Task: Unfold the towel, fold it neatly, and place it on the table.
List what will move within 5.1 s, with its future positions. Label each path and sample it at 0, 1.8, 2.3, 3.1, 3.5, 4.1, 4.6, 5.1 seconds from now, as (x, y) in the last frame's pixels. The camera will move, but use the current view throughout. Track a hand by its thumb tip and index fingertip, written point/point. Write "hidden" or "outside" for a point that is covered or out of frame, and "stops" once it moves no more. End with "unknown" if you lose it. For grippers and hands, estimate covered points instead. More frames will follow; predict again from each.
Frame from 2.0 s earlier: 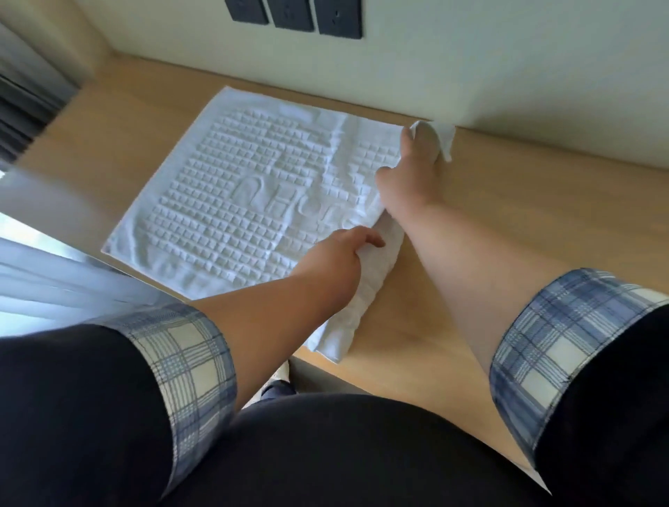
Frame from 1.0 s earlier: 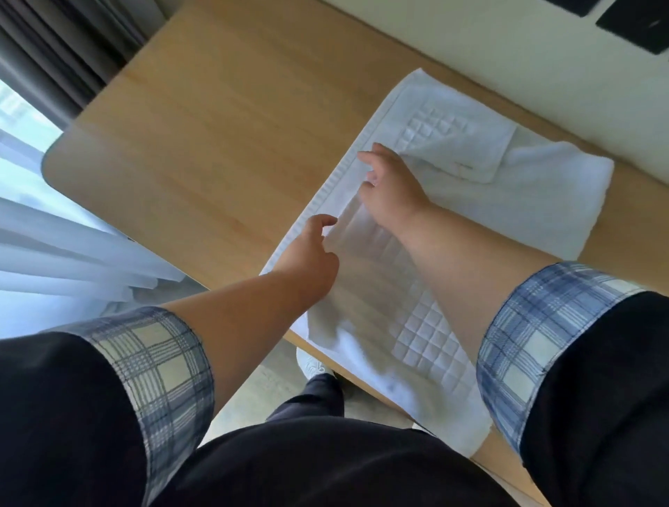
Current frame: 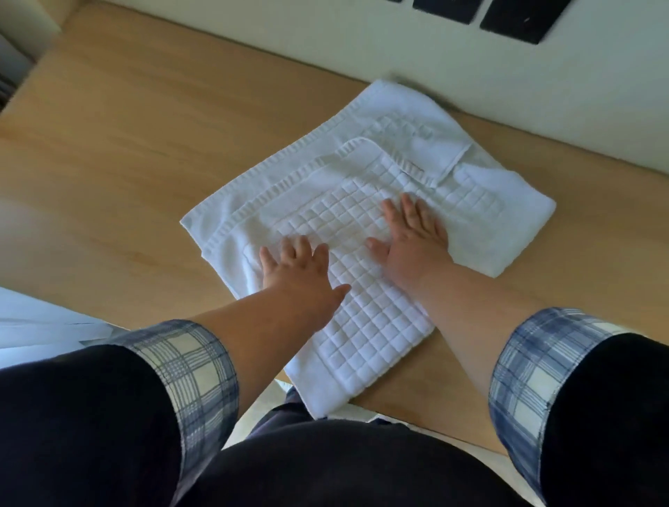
white grid-embossed towel: (361, 235) (436, 279) (434, 276) (447, 248) (429, 244) (429, 244) (417, 241) (390, 235)
left hand: (346, 279)/(320, 235) (541, 158)/(523, 161) unknown
right hand: (372, 235)/(390, 197) (546, 255)/(539, 269) (563, 330)/(565, 330) (567, 336)/(568, 302) (533, 304)/(540, 283) (330, 158)/(335, 143) (342, 121)/(342, 121) (345, 110)/(345, 119)

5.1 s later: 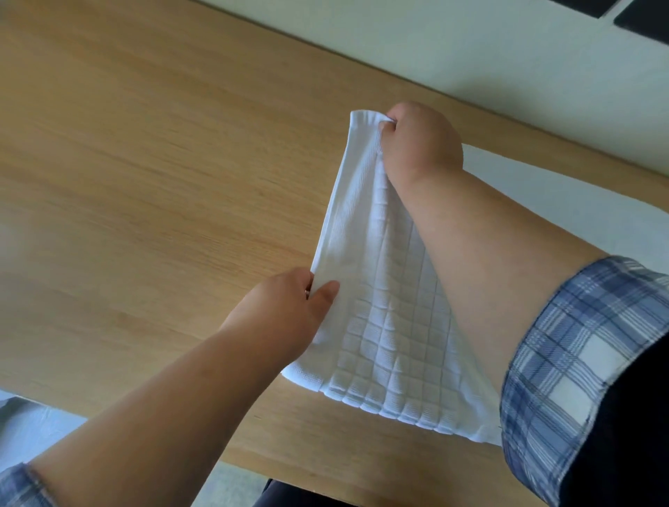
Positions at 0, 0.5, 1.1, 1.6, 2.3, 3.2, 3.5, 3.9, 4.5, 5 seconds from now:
white grid-embossed towel: (450, 287) (499, 286) (499, 286) (499, 286) (499, 286) (499, 286) (506, 299) (543, 324) (528, 244) (514, 240)
left hand: (334, 280)/(316, 302) (404, 305)/(405, 255) (398, 289)/(388, 234) (439, 182)/(428, 134) (470, 375)/(474, 320) (294, 348)/(336, 309) (276, 334)/(309, 304) (313, 244)/(301, 243) (388, 96)/(374, 95) (378, 115)/(356, 113)
right hand: (395, 121)/(392, 131) (436, 223)/(427, 193) (439, 257)/(449, 213) (576, 224)/(602, 199) (524, 394)/(537, 341) (637, 462)/(650, 415) outside/(665, 457) outside outside outside

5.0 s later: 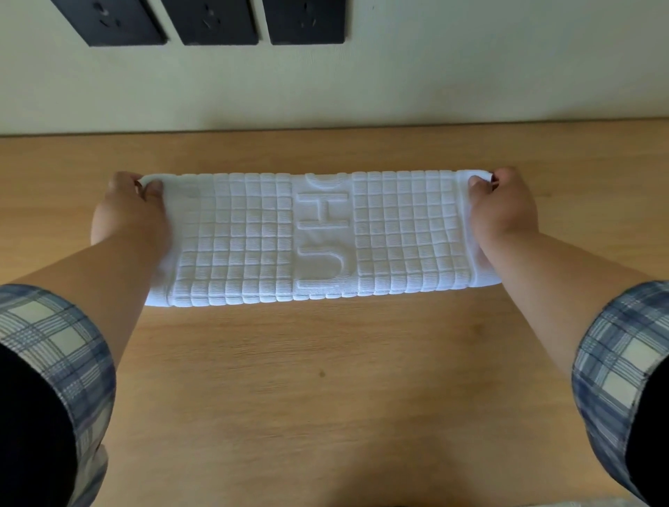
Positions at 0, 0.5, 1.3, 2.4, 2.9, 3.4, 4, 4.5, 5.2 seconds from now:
white grid-embossed towel: (322, 236) (318, 237) (318, 237) (318, 237) (318, 237) (319, 234) (121, 230) outside outside
left hand: (150, 181)/(139, 184) (254, 229)/(243, 189) (180, 228)/(142, 206) (247, 277)/(237, 234) (257, 282)/(232, 243) (209, 259)/(213, 288) outside outside outside
right hand: (482, 174)/(490, 175) (396, 218)/(407, 181) (392, 221)/(411, 191) (298, 249)/(309, 210) (449, 258)/(471, 228) (418, 247)/(452, 264) (227, 265)/(240, 228) (63, 234)/(91, 198) (49, 277)/(109, 237)

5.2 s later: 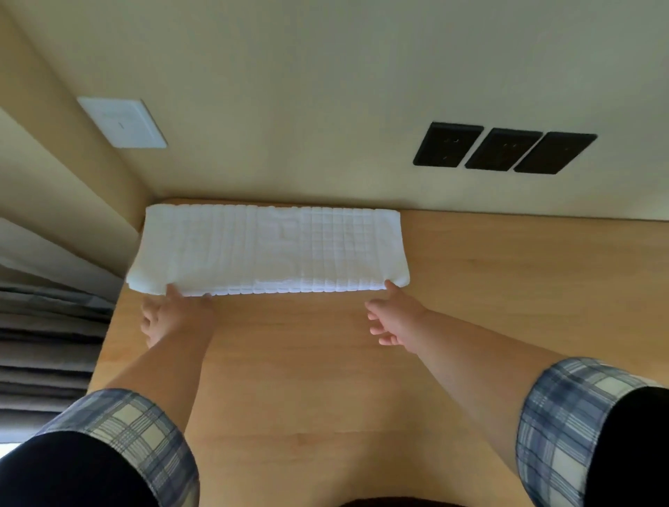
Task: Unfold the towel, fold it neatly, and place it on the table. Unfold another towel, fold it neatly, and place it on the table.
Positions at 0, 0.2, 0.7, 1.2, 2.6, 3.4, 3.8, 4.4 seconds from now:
left hand: (203, 296)/(168, 285) (258, 302)/(231, 270) (573, 324)/(547, 277) outside outside outside outside outside
right hand: (369, 304)/(385, 279) (383, 292)/(401, 270) outside outside outside outside outside outside

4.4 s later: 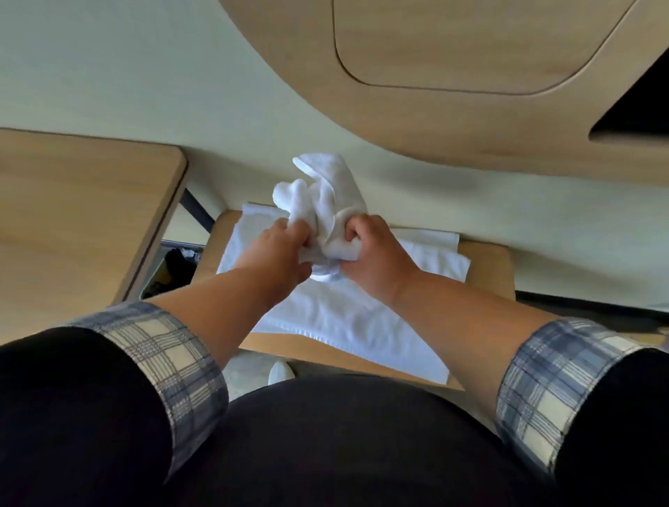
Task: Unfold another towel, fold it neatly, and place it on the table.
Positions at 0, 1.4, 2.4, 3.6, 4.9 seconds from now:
plain white hand towel: (324, 212) outside outside outside outside
left hand: (308, 265)/(306, 243) outside outside outside outside
right hand: (337, 262)/(357, 246) outside outside outside outside

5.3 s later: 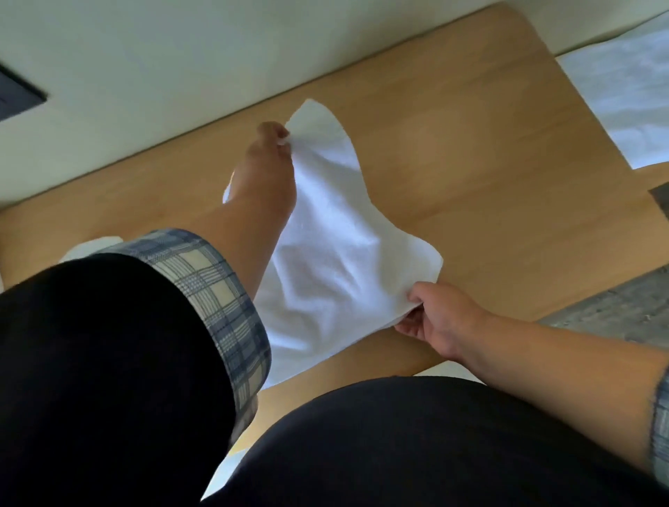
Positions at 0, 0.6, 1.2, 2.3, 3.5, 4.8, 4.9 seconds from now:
plain white hand towel: (314, 261) (281, 249) (274, 283) (198, 341) (145, 362) (147, 346) (147, 346)
left hand: (280, 147)/(280, 130) (387, 256)/(374, 208) (133, 298)/(73, 300) (72, 359)/(122, 339) outside (45, 448)/(7, 423) (63, 430)/(35, 398)
right hand: (407, 300)/(398, 291) (420, 242)/(417, 206) (210, 269)/(200, 253) (90, 283)/(111, 269) (40, 283)/(29, 277) (102, 356)/(100, 329) (118, 361)/(113, 327)

